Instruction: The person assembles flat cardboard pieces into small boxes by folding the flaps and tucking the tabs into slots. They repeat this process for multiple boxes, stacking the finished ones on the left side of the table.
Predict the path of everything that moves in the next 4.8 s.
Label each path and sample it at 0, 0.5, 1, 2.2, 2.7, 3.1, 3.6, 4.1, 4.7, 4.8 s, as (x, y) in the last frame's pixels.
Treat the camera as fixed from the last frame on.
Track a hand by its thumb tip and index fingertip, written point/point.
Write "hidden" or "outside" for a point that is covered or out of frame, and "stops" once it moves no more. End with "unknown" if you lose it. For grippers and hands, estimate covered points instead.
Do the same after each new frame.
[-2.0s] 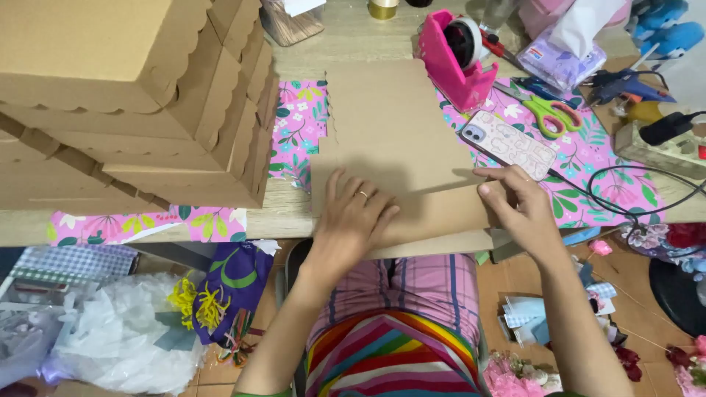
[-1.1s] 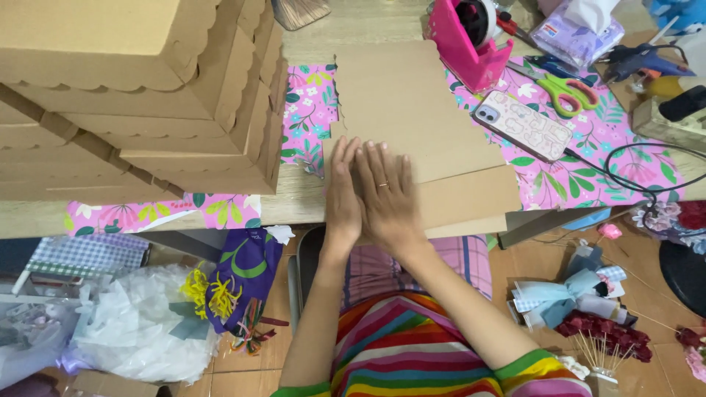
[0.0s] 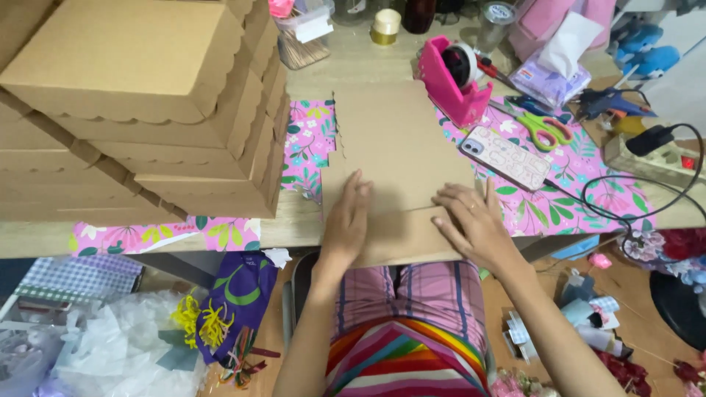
brown cardboard box blank with scalloped edges: (404, 179) (405, 191) (408, 193) (407, 186) (409, 183) (401, 184) (426, 190) (410, 250) (404, 247) (410, 243)
left hand: (363, 188)/(359, 169) (337, 201)/(383, 210) (384, 238)/(371, 225) (365, 202)/(338, 196) (351, 200)/(334, 195) (351, 200)/(333, 191) (351, 232)/(346, 240) (352, 248)/(348, 239) (343, 236)/(335, 218) (343, 231)/(338, 216)
right hand: (432, 223)/(432, 200) (481, 258)/(485, 260) (463, 146)/(472, 146) (397, 179)/(413, 144) (390, 179)/(411, 146) (464, 166)/(487, 140) (577, 159)/(552, 149) (495, 178)/(502, 157) (510, 212)/(509, 225) (522, 216)/(518, 220)

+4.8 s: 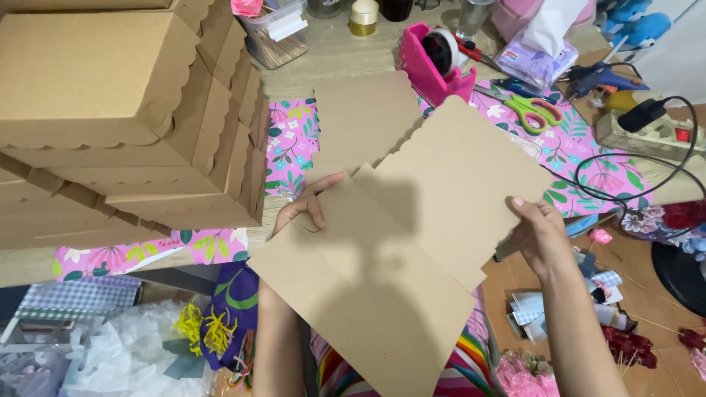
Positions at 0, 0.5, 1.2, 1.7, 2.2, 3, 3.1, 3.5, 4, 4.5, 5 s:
brown cardboard box blank with scalloped edges: (399, 240) (440, 212) (389, 225) (387, 226) (387, 229) (387, 230) (387, 229) (385, 228) (381, 228) (408, 231) (373, 258)
left hand: (328, 235)/(322, 219) (278, 190)/(271, 163) (357, 190)/(362, 175) (391, 217)/(381, 191) (395, 215)/(383, 193) (394, 215)/(382, 193) (394, 215)/(381, 193) (392, 215)/(370, 181) (350, 194)/(342, 162) (410, 228)/(419, 204) (466, 225)/(454, 187)
right hand: (513, 204)/(510, 208) (524, 197)/(539, 181) (435, 261)/(415, 215) (420, 273)/(429, 206) (417, 215)/(425, 174) (397, 154)/(400, 130) (396, 148)/(400, 124) (410, 140)/(411, 117) (372, 276)/(389, 191) (508, 178)/(489, 147) (501, 207)/(498, 172)

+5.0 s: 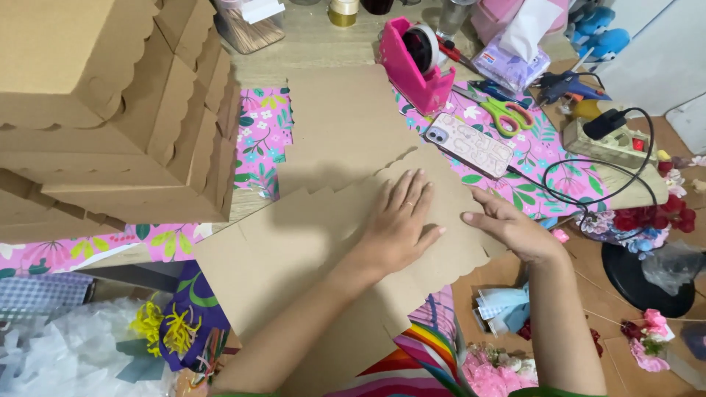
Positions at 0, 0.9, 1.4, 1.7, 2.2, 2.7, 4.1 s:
brown cardboard box blank with scalloped edges: (347, 259) (333, 264) (334, 269) (334, 266) (336, 265) (339, 264) (381, 225)
left hand: (443, 228)/(432, 189) (419, 210)/(422, 175) (446, 201)/(422, 174) (445, 204)/(423, 175) (444, 204)/(422, 175) (415, 191)/(423, 169) (388, 211)/(369, 176)
right hand: (476, 211)/(474, 175) (421, 237)/(424, 195) (444, 269)/(444, 224) (453, 280)/(453, 237) (457, 302)/(456, 269) (464, 268)/(479, 246) (443, 163)/(451, 130)

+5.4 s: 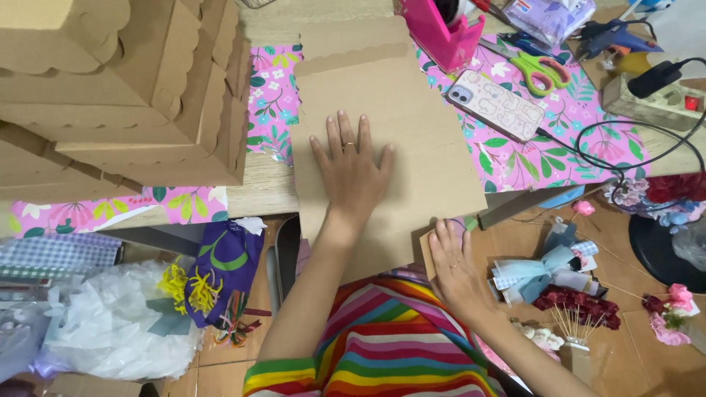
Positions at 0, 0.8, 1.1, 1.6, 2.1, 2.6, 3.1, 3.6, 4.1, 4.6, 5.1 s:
brown cardboard box blank with scalloped edges: (384, 165) (386, 169) (384, 172) (382, 172) (380, 173) (378, 171) (377, 171) (377, 173) (378, 172) (378, 156) (379, 143)
left hand: (389, 150)/(363, 120) (394, 166)/(371, 126) (347, 287)/(350, 276) (316, 272)/(348, 259) (322, 260)/(371, 241) (331, 246)/(376, 235) (374, 238)/(386, 253) (374, 248)/(381, 278) (379, 302)/(359, 263) (352, 241)/(344, 198) (394, 232)/(405, 204)
right hand: (433, 271)/(431, 232) (432, 261)/(418, 228) (437, 252)/(416, 230) (458, 251)/(419, 230) (457, 254)/(416, 232) (437, 249)/(410, 232) (437, 249)/(409, 231) (440, 257)/(420, 230) (462, 245)/(469, 205) (463, 238)/(456, 202) (482, 203)/(473, 195)

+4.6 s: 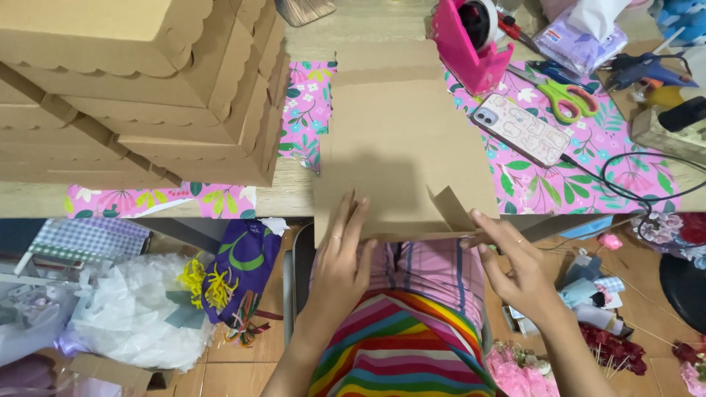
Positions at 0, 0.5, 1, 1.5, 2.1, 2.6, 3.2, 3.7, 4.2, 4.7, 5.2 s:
brown cardboard box blank with scalloped edges: (403, 163) (404, 152) (408, 141) (409, 132) (425, 129) (423, 127) (414, 128) (418, 127) (402, 121) (413, 142) (433, 150)
left hand: (372, 241)/(368, 200) (412, 237)/(425, 210) (422, 218)/(441, 216) (429, 230)/(439, 216) (438, 244)/(442, 235) (440, 247)/(442, 242) (434, 239)/(444, 223) (432, 240)/(448, 229) (429, 247)/(449, 212) (339, 227)/(359, 212) (397, 232)/(408, 243)
right hand: (480, 248)/(474, 213) (500, 218)/(492, 210) (482, 212)/(489, 190) (469, 216)/(463, 219) (462, 229)/(462, 241) (461, 232)/(467, 246) (455, 222)/(454, 226) (446, 227)/(447, 228) (449, 224)/(462, 219) (527, 157)/(520, 160) (479, 209)/(482, 196)

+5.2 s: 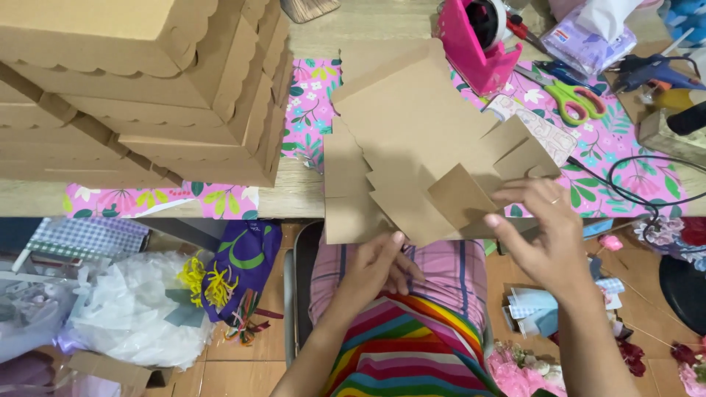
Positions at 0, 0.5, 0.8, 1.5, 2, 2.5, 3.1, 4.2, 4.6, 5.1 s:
brown cardboard box blank with scalloped edges: (441, 154) (447, 145) (445, 140) (442, 141) (442, 143) (432, 155) (441, 153) (439, 167) (435, 170) (443, 169)
left hand: (402, 237)/(414, 248) (428, 238)/(424, 251) (435, 238)/(433, 253) (433, 236)/(432, 254) (433, 238)/(429, 252) (435, 254)/(435, 262) (427, 250)/(410, 252) (438, 211)/(414, 169) (449, 213)/(424, 173) (395, 205)/(383, 166)
right hand: (488, 216)/(491, 202) (464, 232)/(475, 243) (449, 250)/(459, 253) (442, 254)/(454, 245) (436, 257)/(441, 236) (451, 256)/(447, 244) (433, 267)/(428, 256) (499, 212)/(499, 172) (495, 210)/(483, 171) (550, 197)/(520, 169)

